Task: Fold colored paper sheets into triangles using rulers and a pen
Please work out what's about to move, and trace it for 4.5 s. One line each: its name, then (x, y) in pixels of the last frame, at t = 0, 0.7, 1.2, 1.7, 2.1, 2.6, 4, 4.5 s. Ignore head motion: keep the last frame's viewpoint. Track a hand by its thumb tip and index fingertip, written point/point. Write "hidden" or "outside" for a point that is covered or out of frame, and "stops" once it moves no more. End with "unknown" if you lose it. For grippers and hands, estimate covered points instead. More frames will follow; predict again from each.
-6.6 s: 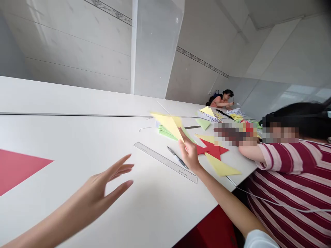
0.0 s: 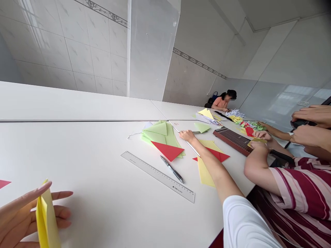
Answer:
yellow creased paper sheet: hidden (75, 229) outside outside outside outside outside outside
steel ruler: (190, 132) (164, 153) (86, 213) (86, 242) stops

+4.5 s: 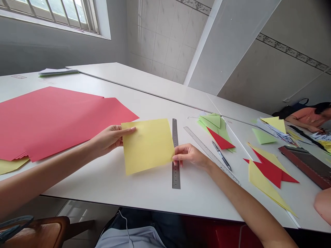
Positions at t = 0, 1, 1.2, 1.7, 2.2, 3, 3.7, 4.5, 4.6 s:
yellow creased paper sheet: (148, 145) (150, 147) (151, 147) (152, 147) (150, 149) (148, 151) (154, 156) (158, 158) (158, 158)
steel ruler: (175, 150) (175, 150) (175, 150) (175, 153) (184, 170) (193, 164) (195, 165) (189, 159) (187, 160)
left hand: (137, 129)/(139, 132) (143, 131)/(142, 133) (145, 132)/(143, 133) (141, 131)/(142, 133) unknown
right hand: (172, 160)/(174, 162) (175, 159)/(178, 164) (175, 159)/(178, 165) (174, 173)/(171, 159) (186, 215)/(184, 188) (208, 191)/(206, 174) (211, 187)/(207, 176) (204, 182)/(197, 183) unknown

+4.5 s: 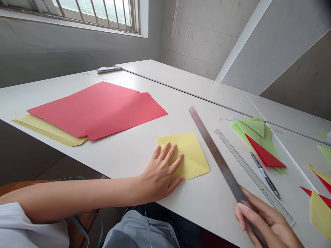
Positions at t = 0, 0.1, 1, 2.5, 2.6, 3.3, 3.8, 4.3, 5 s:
yellow creased paper sheet: (184, 156) (184, 156) (188, 155) (195, 145) stops
steel ruler: (222, 165) (220, 167) (201, 181) (203, 172) (202, 172) (200, 174) (191, 164) (181, 154) (201, 174)
left hand: (183, 176)/(184, 155) (185, 176)/(185, 155) (187, 168)/(194, 156) (199, 170)/(195, 152) (197, 169)/(195, 151) (195, 171)/(195, 163) unknown

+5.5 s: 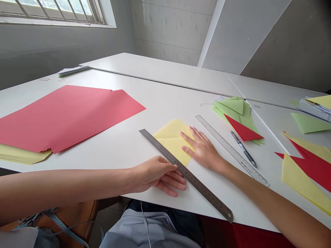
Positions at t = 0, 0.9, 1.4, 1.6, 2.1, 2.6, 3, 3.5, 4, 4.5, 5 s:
clear plastic ruler: (230, 149) (230, 149) (230, 149) (230, 149) (230, 149) (224, 139) (228, 137) (236, 161) (245, 185) (252, 205) (253, 208)
left hand: (186, 166)/(184, 181) (163, 176)/(175, 155) (162, 184)/(176, 161) (162, 184)/(176, 161) (162, 183)/(176, 161) (161, 183)/(175, 161) (162, 184)/(174, 160) (159, 180)/(173, 161) (151, 174)/(164, 156) (153, 175)/(162, 156) (150, 177)/(160, 156)

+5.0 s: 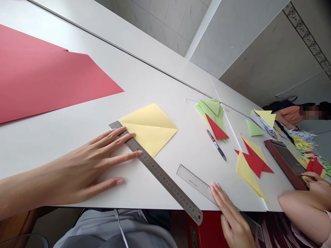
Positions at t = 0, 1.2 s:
clear plastic ruler: (215, 196) (178, 134)
right hand: (227, 212)/(214, 190) (172, 153)/(165, 134)

